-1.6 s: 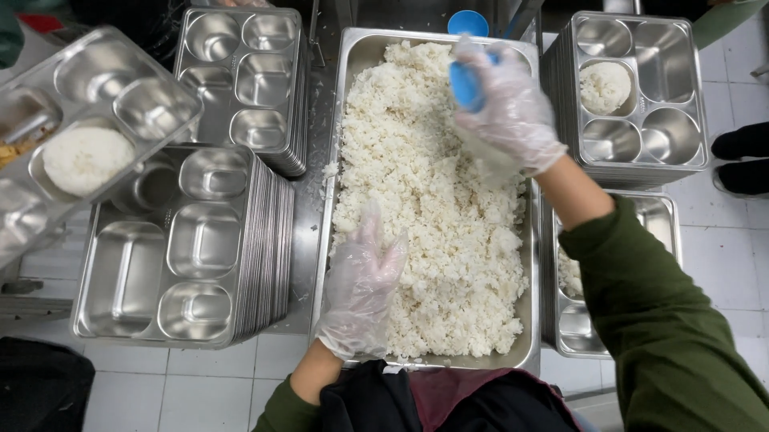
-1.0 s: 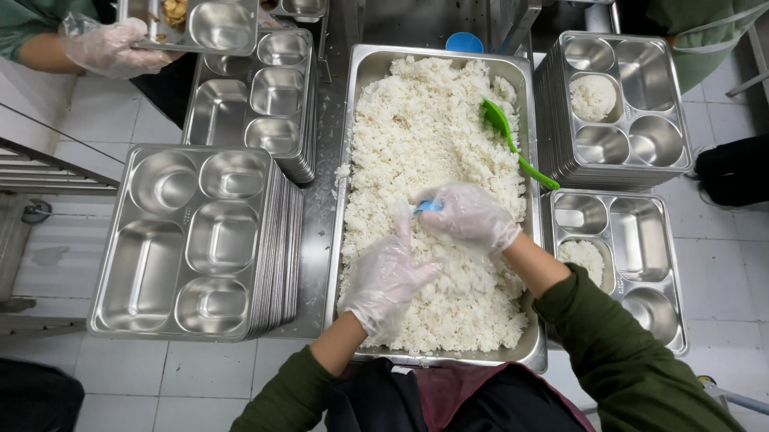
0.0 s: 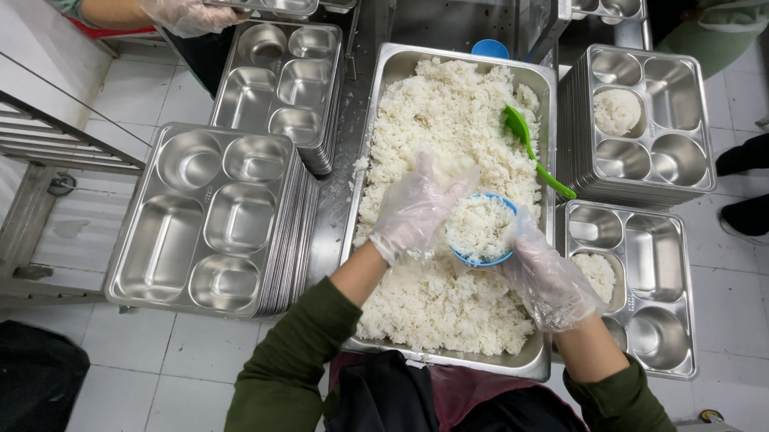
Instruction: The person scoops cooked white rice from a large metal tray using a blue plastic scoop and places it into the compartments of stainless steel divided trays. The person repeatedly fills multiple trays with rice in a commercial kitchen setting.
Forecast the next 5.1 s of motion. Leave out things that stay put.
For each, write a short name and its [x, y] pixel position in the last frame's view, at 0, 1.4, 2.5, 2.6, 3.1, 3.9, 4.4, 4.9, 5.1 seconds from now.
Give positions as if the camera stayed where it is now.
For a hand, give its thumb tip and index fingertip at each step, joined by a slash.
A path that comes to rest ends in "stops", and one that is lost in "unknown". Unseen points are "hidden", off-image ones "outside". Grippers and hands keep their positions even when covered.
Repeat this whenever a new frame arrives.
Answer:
blue plastic bowl scoop: [482, 229] [413, 122] [458, 220] [459, 217] [466, 225] [208, 231] [458, 203] [461, 241] [469, 245]
left hand: [474, 194]/[451, 164] [413, 245]/[385, 210] [471, 223]/[430, 154] [472, 205]/[437, 156] [460, 177]/[445, 143] [102, 341]/[19, 330] [362, 261]/[352, 227] [459, 272]/[439, 202] [481, 254]/[464, 198]
right hand: [506, 220]/[480, 195] [405, 127]/[399, 110] [458, 205]/[442, 185] [451, 223]/[451, 182] [478, 226]/[465, 183] [191, 255]/[190, 217] [447, 219]/[434, 190] [437, 231]/[435, 209] [454, 236]/[429, 210]

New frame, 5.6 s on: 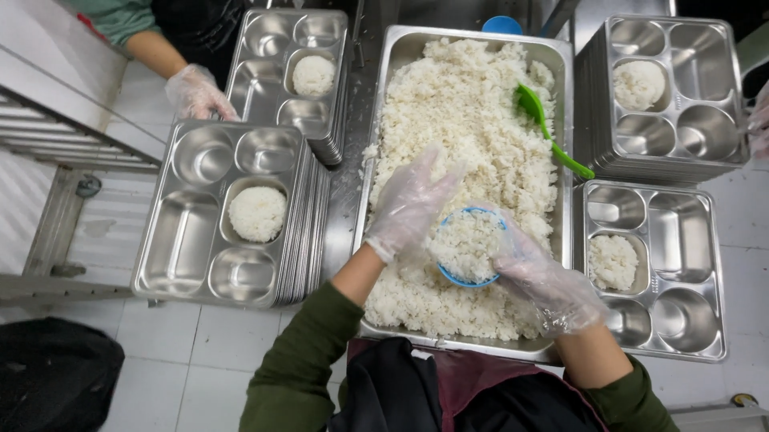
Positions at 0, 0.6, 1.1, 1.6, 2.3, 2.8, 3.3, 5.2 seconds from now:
blue plastic bowl scoop: [470, 246] [481, 239] [697, 60] [458, 117] [491, 243] [471, 231] hidden [546, 231]
left hand: [475, 171]/[457, 155] [461, 222]/[463, 186] [382, 209]/[411, 176] [411, 211]/[413, 243] [497, 239]/[466, 161] [479, 183]/[458, 153] [509, 257]/[510, 193] [470, 215]/[491, 191]
right hand: [485, 267]/[472, 203] [506, 233]/[486, 213] [653, 68]/[707, 29] [451, 100]/[461, 99] [460, 228]/[449, 189] [476, 251]/[480, 199] [509, 244]/[490, 224] [602, 239]/[536, 202]

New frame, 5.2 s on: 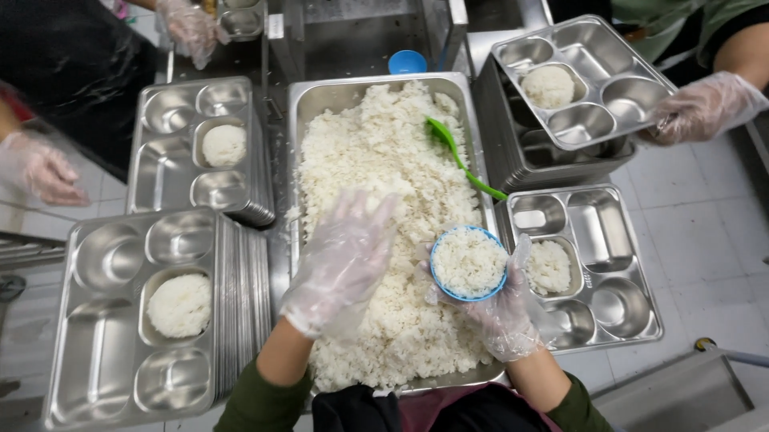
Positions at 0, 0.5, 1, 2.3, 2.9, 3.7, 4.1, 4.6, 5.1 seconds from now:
blue plastic bowl scoop: [469, 264] [559, 89] [389, 151] [417, 276] [430, 311] [486, 302] [492, 289] [456, 306] [471, 314]
left hand: [390, 270]/[408, 238] [286, 282]/[332, 258] [351, 278]/[344, 301] [426, 269]/[402, 231] [442, 336]/[440, 260] [400, 367]/[410, 315] [396, 363]/[409, 310] [385, 343]/[392, 291] [370, 282]/[382, 237]
right hand: [516, 265]/[456, 235] [533, 93]/[562, 66] [374, 169]/[377, 123] [411, 292]/[414, 224] [434, 343]/[429, 343] [521, 322]/[479, 269] [519, 304]/[499, 263] [497, 310]/[451, 280] [521, 309]/[462, 283]

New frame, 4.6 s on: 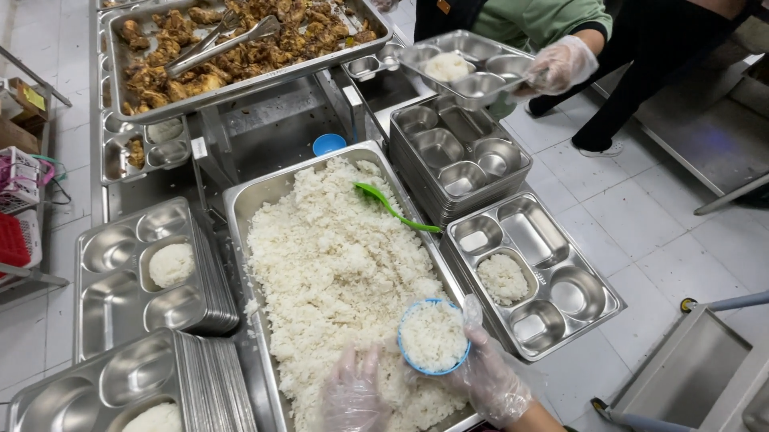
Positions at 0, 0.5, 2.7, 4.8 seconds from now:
blue plastic bowl scoop: [434, 337] [446, 339] [372, 343] [444, 136]
left hand: [385, 403]/[374, 346] [345, 340]/[345, 294] [363, 329]/[318, 295] [280, 391]/[250, 351]
right hand: [468, 327]/[424, 315] [484, 317]/[431, 314] [370, 368]/[348, 311] [424, 136]/[443, 116]

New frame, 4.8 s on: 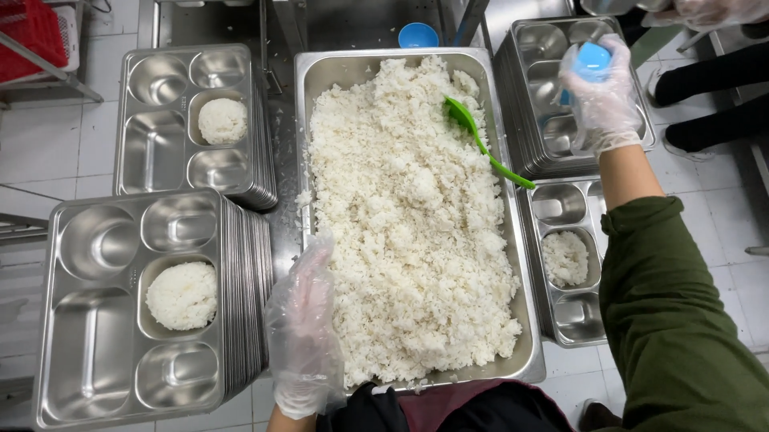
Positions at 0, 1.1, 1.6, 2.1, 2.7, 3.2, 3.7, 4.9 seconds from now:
blue plastic bowl scoop: [589, 65] [380, 215] [440, 255] [420, 276] [450, 289] [476, 283] [516, 272] [455, 93]
left hand: [334, 294]/[317, 246] [393, 283]/[372, 289] [437, 314]/[360, 231] [425, 227]/[396, 180] [450, 292]/[460, 225] [486, 349]/[484, 254] [283, 286]/[325, 206] [346, 286]/[339, 272]
right hand: [565, 56]/[600, 38] [381, 230]/[365, 201] [431, 240]/[401, 257] [429, 301]/[413, 238] [460, 304]/[460, 305] [453, 323]/[448, 276] [574, 282]/[485, 232] [437, 84]/[450, 53]

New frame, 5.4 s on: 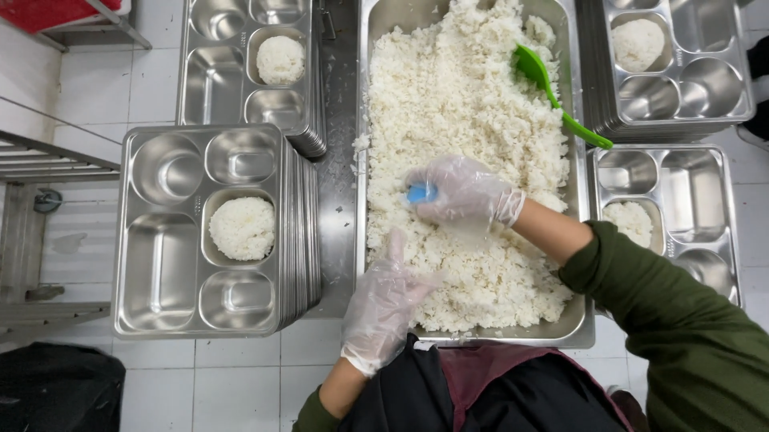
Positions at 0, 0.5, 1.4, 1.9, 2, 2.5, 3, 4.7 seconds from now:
blue plastic bowl scoop: [422, 193] [482, 212] [507, 235] [566, 249] [567, 242] [560, 233] [563, 242] [557, 232]
left hand: [448, 283]/[394, 230] [500, 277]/[470, 187] [543, 257]/[543, 175] [418, 99]/[426, 121] [392, 97]/[361, 85] [437, 89]/[420, 93] [453, 203]/[453, 197] [397, 218]/[403, 215]
right hand: [409, 207]/[401, 191] [503, 175]/[474, 160] [539, 261]/[509, 215] [639, 266]/[532, 209] [634, 261]/[539, 210] [613, 244]/[553, 201] [614, 246]/[535, 211] [605, 238]/[541, 203]

